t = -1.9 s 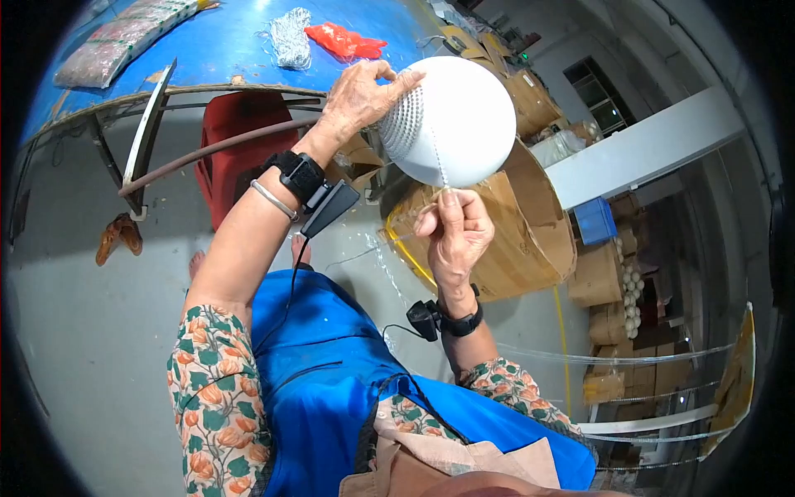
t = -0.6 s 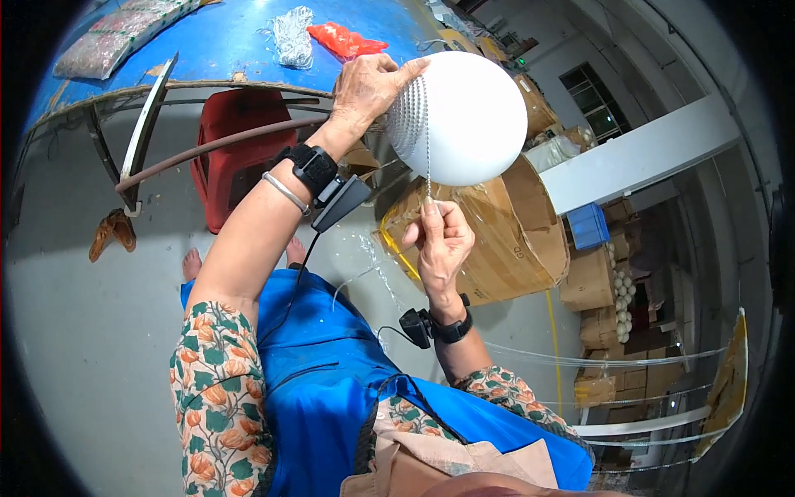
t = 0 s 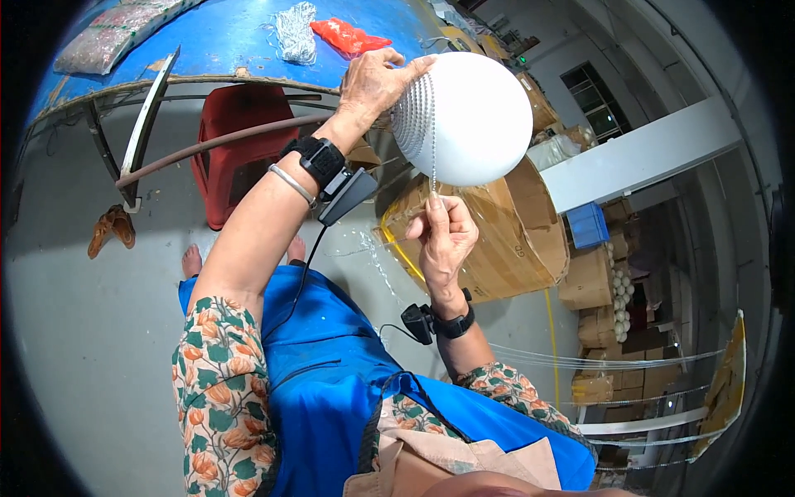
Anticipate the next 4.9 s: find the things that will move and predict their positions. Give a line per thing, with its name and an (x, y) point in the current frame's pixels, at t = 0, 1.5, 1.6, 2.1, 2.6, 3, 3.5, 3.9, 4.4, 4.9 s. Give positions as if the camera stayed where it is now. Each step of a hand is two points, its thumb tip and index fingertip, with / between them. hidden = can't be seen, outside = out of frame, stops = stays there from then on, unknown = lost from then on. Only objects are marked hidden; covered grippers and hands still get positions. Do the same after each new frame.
white foam ball with rhinestone rows: (462, 118) (465, 109) (465, 110) (464, 103) (462, 102) (463, 100) (461, 97) (459, 100) (453, 103) (447, 100)
silver rhinestone strand: (434, 168) (439, 152) (440, 151) (443, 153) (443, 151) (443, 145) (452, 160) (448, 157) (446, 153) (435, 165)
left hand: (429, 66)/(398, 65) (420, 64)/(397, 87) (431, 90)/(399, 86) (430, 71)/(392, 54) (431, 79)/(401, 77) (431, 73)/(393, 63) (434, 75)/(392, 83) (428, 63)/(392, 65) (431, 87)/(394, 83) (422, 72)/(382, 53)
right hand: (436, 197)/(423, 207) (445, 177)/(432, 185) (447, 177)/(434, 185) (452, 186)/(437, 195) (452, 182)/(438, 193) (452, 172)/(437, 183) (464, 194)/(451, 202) (459, 188)/(445, 196) (459, 179)/(445, 188) (445, 200)/(431, 208)

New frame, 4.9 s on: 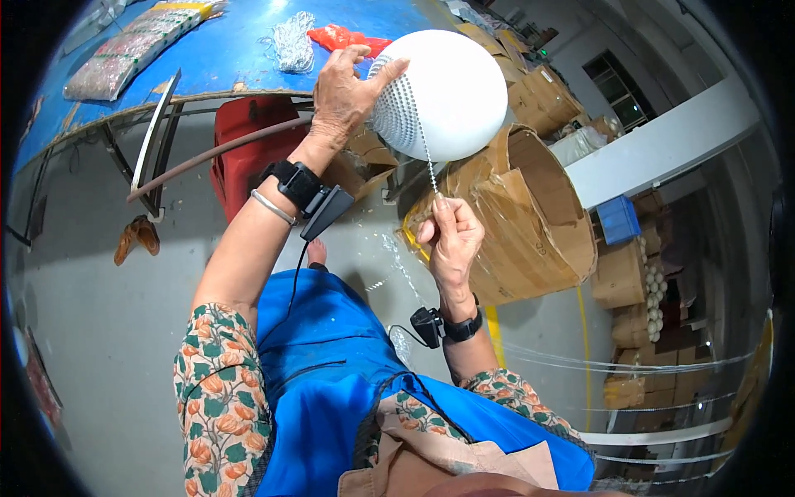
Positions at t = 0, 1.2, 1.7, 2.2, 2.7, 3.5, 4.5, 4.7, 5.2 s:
white foam ball with rhinestone rows: (439, 96) (442, 111) (448, 108) (449, 118) (453, 110) (458, 112) (464, 107) stops
silver rhinestone strand: (430, 164) (434, 174) (437, 182) (433, 181) (428, 176) (433, 155) (421, 148) (422, 150) (420, 141)
left hand: (405, 70)/(368, 56) (415, 67)/(384, 75) (424, 72)/(379, 62) (426, 67)/(394, 80) (427, 83)/(390, 68) (429, 83)/(388, 90) (439, 88)/(407, 60) (435, 87)/(404, 60) unknown
right hand: (442, 199)/(430, 209) (442, 211)/(431, 222) (447, 223)/(435, 233) (438, 219)/(427, 230) (432, 213)/(418, 218) (437, 187)/(425, 190) (404, 169)/(391, 162) (412, 177)/(396, 176) (424, 176)/(404, 171)

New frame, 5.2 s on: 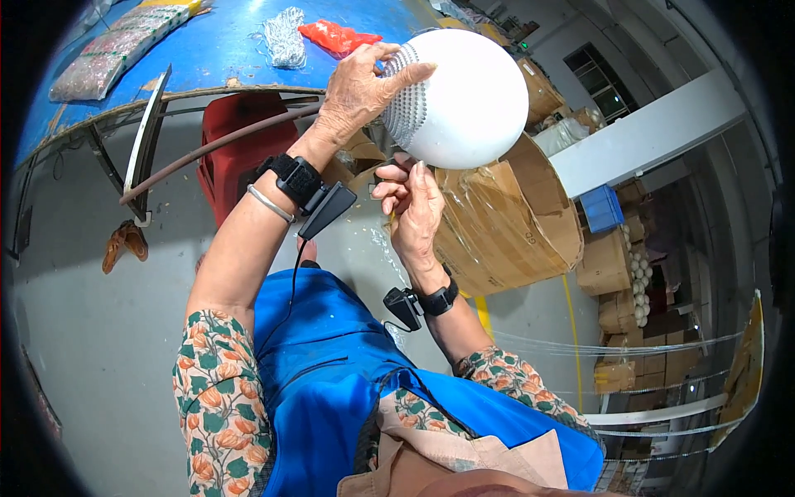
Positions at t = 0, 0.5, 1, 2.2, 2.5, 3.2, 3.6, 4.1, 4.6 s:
right hand: (418, 166)/(398, 161) (396, 159)/(385, 156) (415, 175)/(402, 173) (427, 159)/(411, 164) (429, 154)/(414, 157) (414, 155)/(404, 151) (397, 140)/(382, 137) stops

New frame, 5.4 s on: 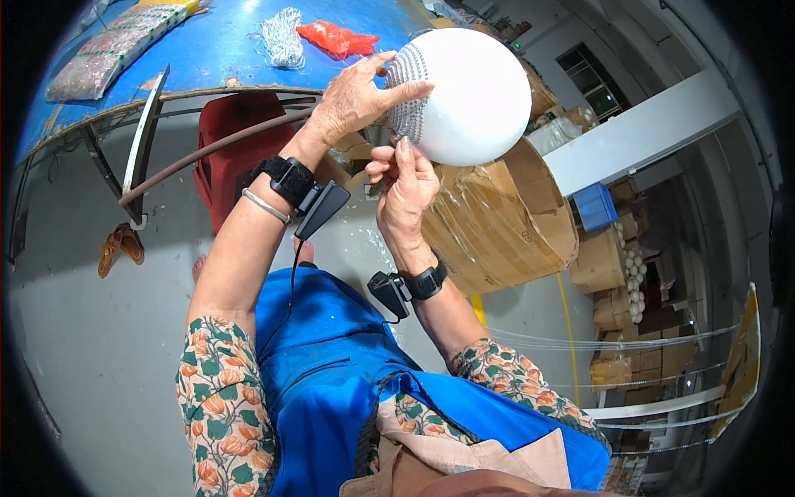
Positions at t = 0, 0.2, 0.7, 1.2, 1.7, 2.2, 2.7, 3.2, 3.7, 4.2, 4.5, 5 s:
silver rhinestone strand: (419, 127) (419, 126) (419, 127) (423, 128) (423, 129) (425, 128) (426, 127) (430, 123) (427, 116) (421, 112) (412, 108) hidden
left hand: (427, 99)/(389, 56) (426, 98)/(390, 57) (424, 98)/(390, 58) (420, 92)/(387, 62) (422, 95)/(386, 60) (423, 103)/(389, 60) (425, 102)/(387, 60) (413, 113)/(405, 71) (413, 97)/(412, 68) (408, 62)/(383, 72) (400, 58)/(377, 72) (360, 52)/(373, 54)
right hand: (407, 145)/(391, 143) (407, 145)/(393, 143) (403, 146)/(392, 147) (427, 153)/(419, 154) (429, 148)/(420, 155) (429, 147)/(419, 155) (431, 145)/(421, 151) (431, 143)/(421, 152) (431, 137)/(416, 150) (397, 159)/(389, 154) (520, 155)/(513, 151) (521, 119)/(493, 110)

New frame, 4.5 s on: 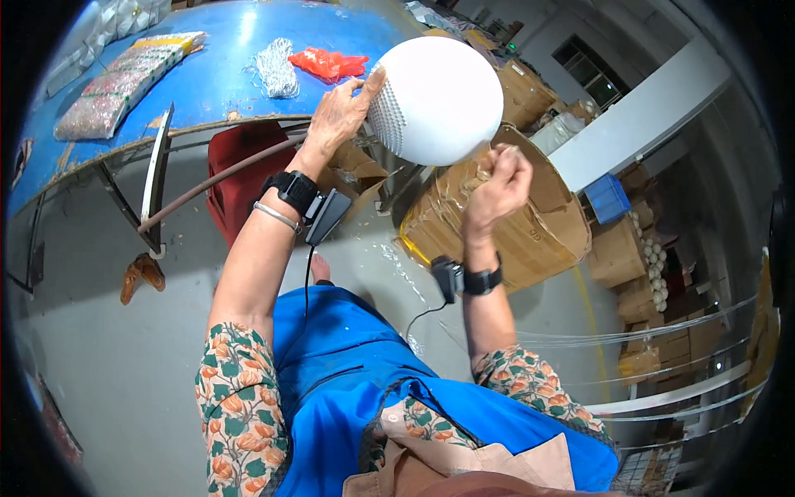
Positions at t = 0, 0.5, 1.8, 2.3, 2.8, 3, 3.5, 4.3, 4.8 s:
silver rhinestone strand: hidden hidden hidden (661, 408) (675, 399) (673, 380) (654, 241) (578, 260) (471, 248)
left hand: (380, 75)/(366, 90) (340, 76)/(357, 74) (283, 208)/(278, 195) (386, 233)/(383, 229) (375, 219)/(366, 217) (387, 231)/(378, 228) (377, 248)/(369, 243) (460, 263)/(458, 255) (463, 258)/(456, 263)
right hand: (507, 152)/(501, 149) (507, 116)/(481, 112) (684, 352)/(686, 354) (744, 377)/(747, 384) unknown

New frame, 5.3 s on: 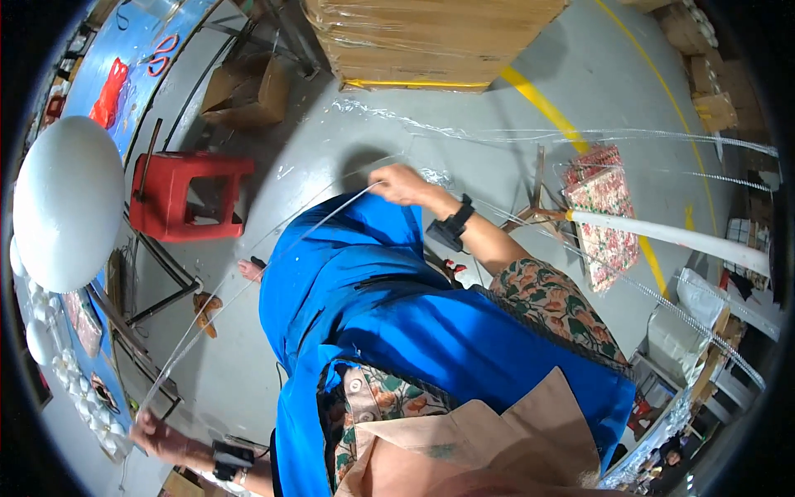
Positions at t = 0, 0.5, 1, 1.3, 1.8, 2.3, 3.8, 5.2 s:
silver rhinestone strand: (317, 224) (311, 259) (280, 222) (226, 209) (153, 192) (200, 215) (280, 205) (272, 183)
left hand: (135, 428)/(148, 427) (162, 481)/(159, 473) (143, 439)/(154, 426) (210, 353)/(185, 322) (81, 245)/(100, 199) (146, 348)/(148, 346) (171, 179)/(196, 186) (213, 275)/(225, 284)
right hand: (373, 188)/(376, 186) (421, 110)/(425, 118) outside unknown

